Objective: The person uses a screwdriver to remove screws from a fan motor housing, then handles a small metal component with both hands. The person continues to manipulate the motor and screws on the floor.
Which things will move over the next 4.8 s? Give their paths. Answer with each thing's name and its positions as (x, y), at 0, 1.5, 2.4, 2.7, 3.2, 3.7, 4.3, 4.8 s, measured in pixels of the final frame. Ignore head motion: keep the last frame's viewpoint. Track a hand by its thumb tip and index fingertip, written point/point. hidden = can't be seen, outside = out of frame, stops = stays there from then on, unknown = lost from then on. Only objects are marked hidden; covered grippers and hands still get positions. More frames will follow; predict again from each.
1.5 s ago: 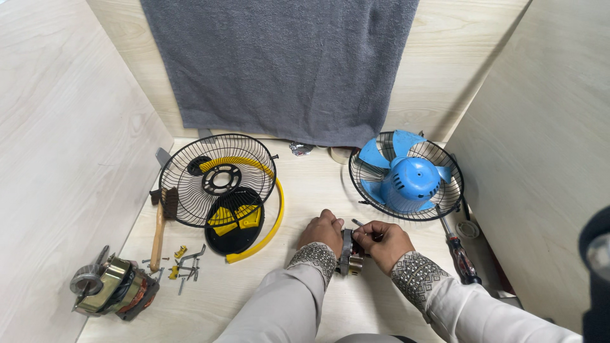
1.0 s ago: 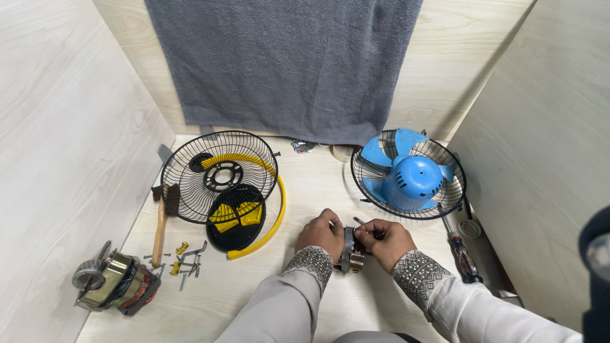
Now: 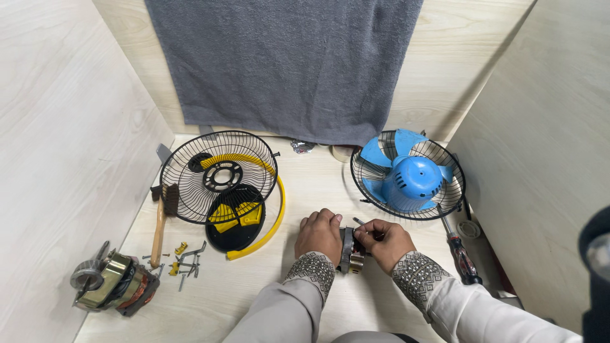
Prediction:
left hand: (338, 216)/(333, 222) (342, 221)/(337, 227) (356, 218)/(354, 224) (358, 218)/(356, 225) stops
right hand: (359, 236)/(359, 236) (363, 229)/(363, 234) (374, 233)/(370, 227) (373, 235)/(369, 228) (373, 233)/(370, 225) (374, 231)/(372, 222) (369, 235)/(368, 226) (369, 236)/(368, 227)

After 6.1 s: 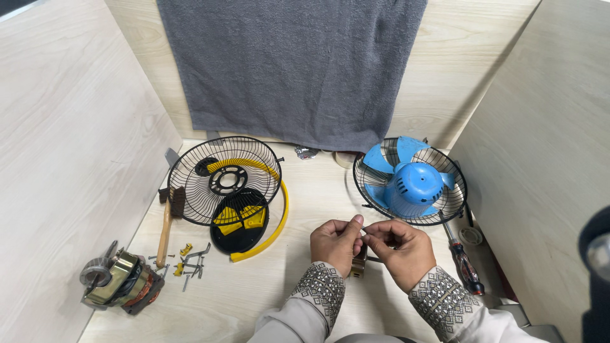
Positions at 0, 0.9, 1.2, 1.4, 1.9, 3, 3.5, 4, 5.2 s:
left hand: (360, 217)/(357, 229) (360, 220)/(356, 232) (359, 220)/(356, 228) (358, 220)/(358, 228) (356, 221)/(359, 228) (363, 226)/(368, 228) (360, 222)/(364, 224) (362, 218)/(366, 219) (362, 220)/(366, 217)
right hand: (369, 241)/(369, 232) (367, 242)/(368, 235) (368, 241)/(367, 233) (372, 237)/(366, 233) (369, 240)/(366, 231) (379, 222)/(372, 245) (376, 223)/(372, 234) (377, 222)/(374, 221) (377, 222)/(374, 228)

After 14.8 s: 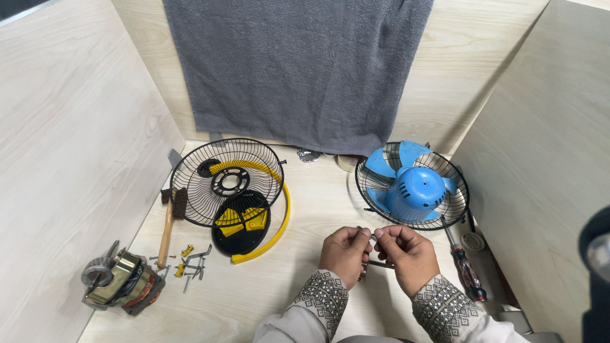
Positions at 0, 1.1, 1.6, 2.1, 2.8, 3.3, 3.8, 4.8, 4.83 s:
left hand: (369, 231)/(370, 237) (372, 231)/(373, 242) (378, 240)/(378, 241) (371, 238)/(372, 239) stops

